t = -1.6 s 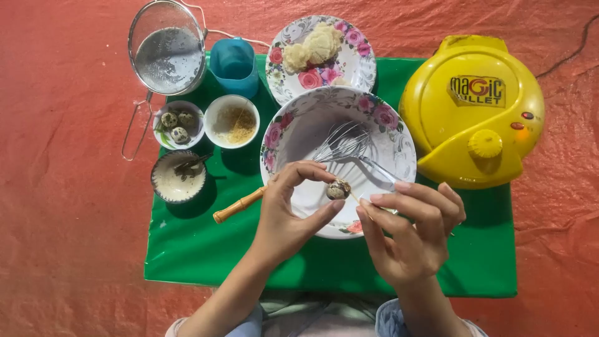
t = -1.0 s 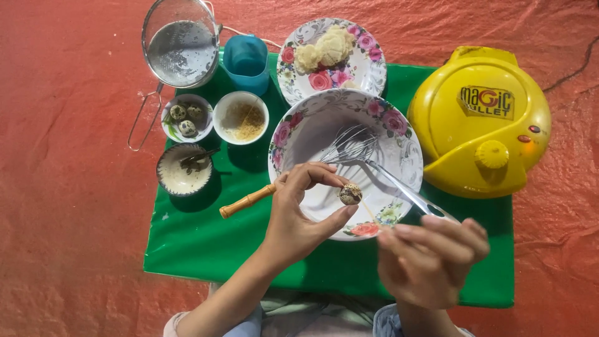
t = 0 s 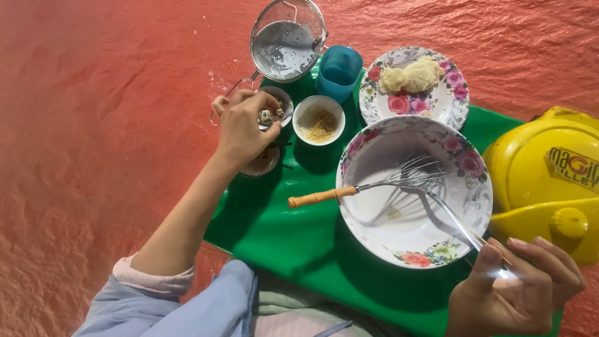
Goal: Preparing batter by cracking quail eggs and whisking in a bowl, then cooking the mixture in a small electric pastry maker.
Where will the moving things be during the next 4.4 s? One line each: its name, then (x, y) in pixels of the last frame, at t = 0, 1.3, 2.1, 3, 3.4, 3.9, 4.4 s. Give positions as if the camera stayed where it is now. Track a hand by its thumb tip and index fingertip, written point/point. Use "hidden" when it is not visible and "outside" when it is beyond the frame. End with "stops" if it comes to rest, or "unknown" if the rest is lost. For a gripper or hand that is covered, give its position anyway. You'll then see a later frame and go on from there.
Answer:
left hand: (278, 122)/(277, 112) (319, 149)/(315, 136) (380, 226)/(382, 214) (403, 217)/(396, 217) (278, 108)/(270, 109) (271, 101)/(265, 101) (268, 117)/(263, 99)
right hand: (489, 242)/(495, 255) (448, 227)/(456, 229) (426, 222)/(427, 212) (407, 229)/(410, 223) (435, 230)/(445, 218) (438, 232)/(447, 220) (439, 235)/(451, 223)

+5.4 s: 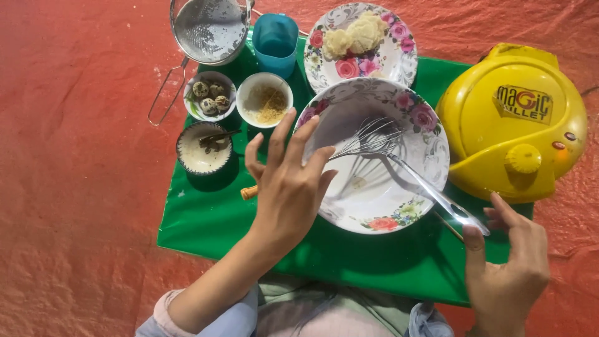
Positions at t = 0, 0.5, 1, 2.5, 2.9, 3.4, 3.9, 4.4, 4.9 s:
left hand: (330, 169)/(328, 150) (328, 146)/(329, 154) (330, 146)/(334, 150) (388, 205)/(409, 170) (382, 202)/(403, 180) (382, 204)/(410, 174) (399, 199)/(377, 149) (406, 189)/(419, 139) (411, 132)/(467, 127)
right hand: (462, 223)/(495, 199) (455, 224)/(483, 198) (447, 223)/(473, 205) (445, 211)/(452, 214) (450, 205)/(457, 213) (449, 205)/(454, 210) (443, 207)/(451, 213) (457, 210)/(459, 206) (453, 214)/(457, 208)

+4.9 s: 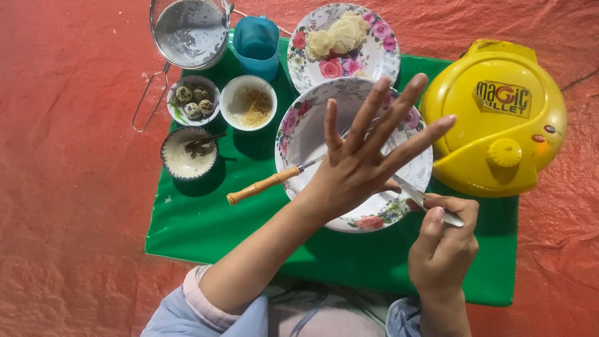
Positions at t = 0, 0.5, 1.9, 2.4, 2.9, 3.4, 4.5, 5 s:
wire whisk with wooden handle: (311, 164) (311, 164) (239, 169) (234, 178) (230, 175) (231, 178) (231, 179) (236, 180)
long metal spoon: (408, 189) (406, 186) (416, 187) (391, 179) (410, 186) (398, 196) (412, 175) (409, 175)
left hand: (394, 130)/(446, 124) (377, 150)/(373, 149) (189, 184)/(208, 164) (179, 191)/(196, 169) (188, 199)/(200, 177) (194, 206)/(204, 182) (192, 207)/(200, 185) (197, 209)/(206, 188)
right hand: (437, 210)/(441, 204) (441, 212)/(441, 205) (452, 234)/(449, 226) (421, 207)/(418, 201) (458, 222)/(463, 219) (436, 228)/(437, 222) (452, 206)/(455, 202) (451, 208)/(455, 203)

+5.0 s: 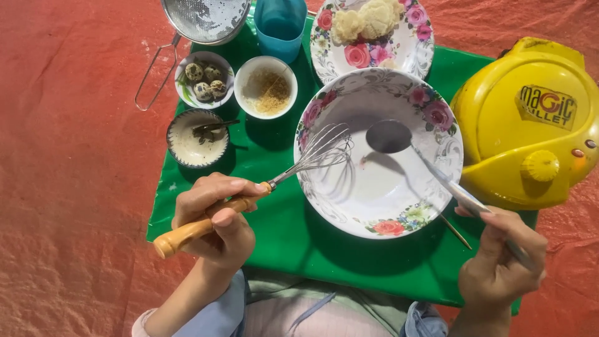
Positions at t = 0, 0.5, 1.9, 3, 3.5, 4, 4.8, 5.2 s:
wire whisk with wooden handle: (271, 185) (272, 184) (274, 148) (275, 132) (268, 131) (288, 132) (300, 132) (298, 132)
long metal spoon: (446, 182) (449, 193) (432, 182) (413, 172) (439, 153) (445, 178) (437, 175) (436, 177)
left hand: (226, 217)/(231, 188) (225, 218)/(230, 188) (224, 176)/(231, 152) (222, 162)/(229, 136) (209, 162)/(220, 137) (226, 125)/(245, 121) (287, 135)/(282, 126) (304, 130)/(303, 116)
right hand: (491, 223)/(495, 217) (509, 224)/(514, 212) (488, 191)/(487, 180) (461, 183)/(459, 169) (485, 171)/(485, 161) (505, 180)/(492, 197) (497, 187)/(464, 214) (496, 187)/(463, 214)

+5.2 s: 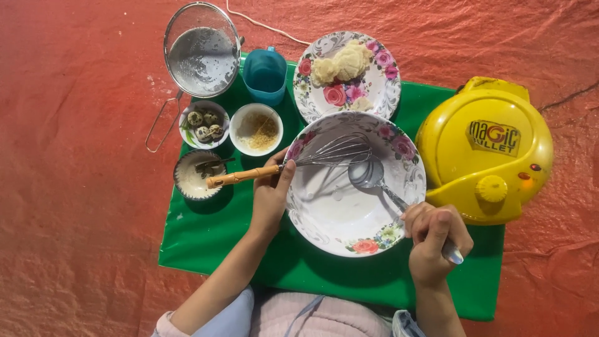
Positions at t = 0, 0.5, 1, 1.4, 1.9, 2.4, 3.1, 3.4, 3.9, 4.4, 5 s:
wire whisk with wooden handle: (290, 166) (292, 166) (288, 166) (286, 167) (284, 171) (287, 185) (287, 186) (286, 185) (287, 185) (286, 183) (282, 169)
long metal spoon: (400, 203) (399, 209) (398, 207) (406, 210) (415, 221) (410, 238) (400, 244) (412, 242) (407, 238) (384, 242) (421, 231)
large floral mixing bowl: (355, 183) (355, 187) (354, 187) (353, 185) (354, 189) (356, 198) (355, 200) (353, 198) (355, 199) (355, 197) (350, 189)
left hand: (294, 165)/(294, 151) (298, 164)/(298, 148) (296, 164)/(296, 147) (295, 163)/(295, 145) (292, 168)/(295, 148) (301, 182)/(303, 154) (300, 182)/(299, 157) (298, 181)/(298, 154) (300, 181)/(302, 154) (299, 179)/(299, 152) (293, 166)/(294, 146)
right hand: (443, 212)/(424, 233) (442, 219)/(423, 239) (442, 218)/(416, 231) (437, 220)/(435, 216) (454, 248)/(436, 248) (419, 270)/(415, 268) (451, 265)/(426, 273) (452, 284)/(436, 287) (415, 266)/(415, 270) (430, 242)/(417, 261) (459, 266)/(446, 273)

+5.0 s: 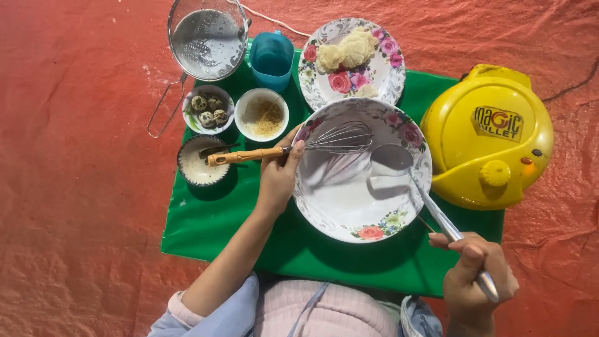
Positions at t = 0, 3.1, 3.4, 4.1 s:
long metal spoon: (432, 209) (427, 201) (427, 201) (419, 206)
left hand: (303, 146)/(303, 127) (313, 143)/(312, 125) (310, 145)/(311, 127) (271, 143)/(291, 122)

